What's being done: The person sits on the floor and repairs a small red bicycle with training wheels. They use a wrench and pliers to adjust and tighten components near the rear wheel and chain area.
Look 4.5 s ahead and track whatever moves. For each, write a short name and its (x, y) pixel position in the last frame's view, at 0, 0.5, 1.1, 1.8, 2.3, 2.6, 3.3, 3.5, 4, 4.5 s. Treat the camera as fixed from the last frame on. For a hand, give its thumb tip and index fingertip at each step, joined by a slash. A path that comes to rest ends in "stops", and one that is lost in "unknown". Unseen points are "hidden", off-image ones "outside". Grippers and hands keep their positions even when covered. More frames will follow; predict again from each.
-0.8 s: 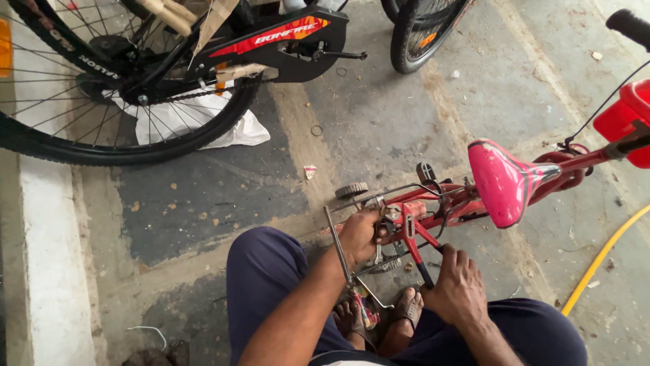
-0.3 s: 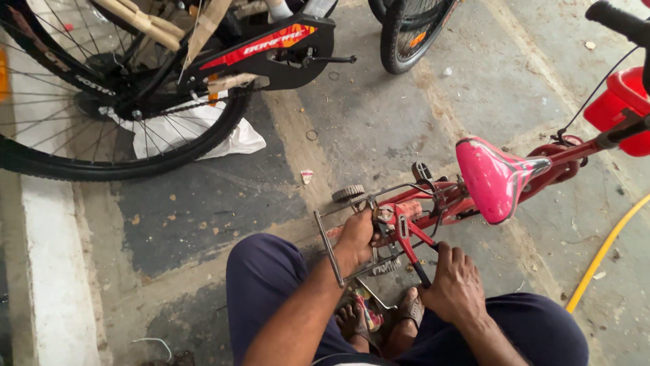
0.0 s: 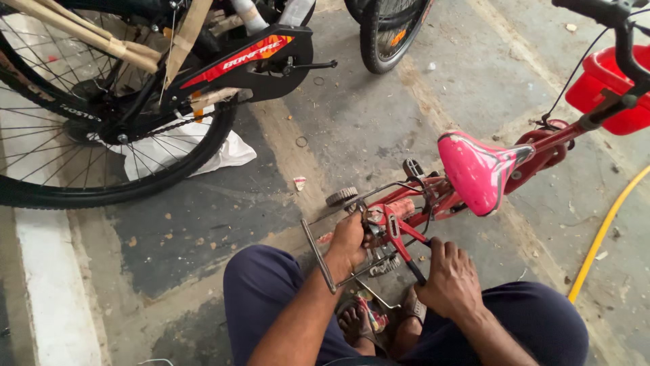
red adjustable pliers with black grips: (399, 241) (396, 242) (392, 241) (390, 241) (392, 242) (395, 241) (413, 253) (405, 253) outside (496, 326)
small metal wrench: hidden hidden (348, 234) (348, 236) (346, 235) (332, 253) (294, 305) hidden hidden hidden
small whitish bicycle part with bolt: (372, 216) (368, 218) (363, 218) (360, 218) (363, 217) (366, 217) (383, 219) (372, 224) (638, 269) (479, 291)
left hand: (360, 210)/(369, 217) (356, 214)/(367, 217) (350, 213)/(359, 216) (347, 213)/(357, 219) (346, 214)/(358, 218) (354, 212)/(364, 219) (283, 250)/(291, 254) (317, 251)/(314, 236) (337, 213)/(327, 197) (253, 221)/(239, 203)
right hand: (419, 283)/(434, 243) (416, 288)/(431, 238) (417, 287)/(425, 240) (413, 288)/(425, 241) (417, 288)/(428, 239) (419, 286)/(431, 240) (424, 312)/(415, 266) (425, 317)/(405, 277) (581, 345)/outside (469, 345)/(515, 348)

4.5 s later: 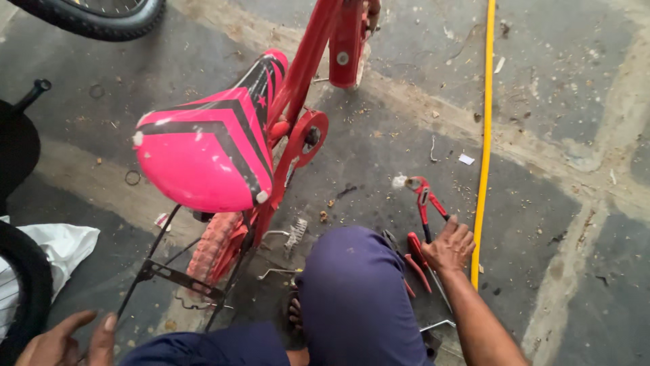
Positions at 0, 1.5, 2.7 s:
red adjustable pliers with black grips: (429, 206) (440, 234) hidden
small whitish bicycle part with bolt: (400, 183) (406, 198) (406, 202)
left hand: (110, 321)/(82, 314) (102, 317)/(72, 320) (407, 214)/(400, 200)
right hand: (416, 238)/(455, 213) (402, 203)/(405, 198) (412, 216)/(414, 201)

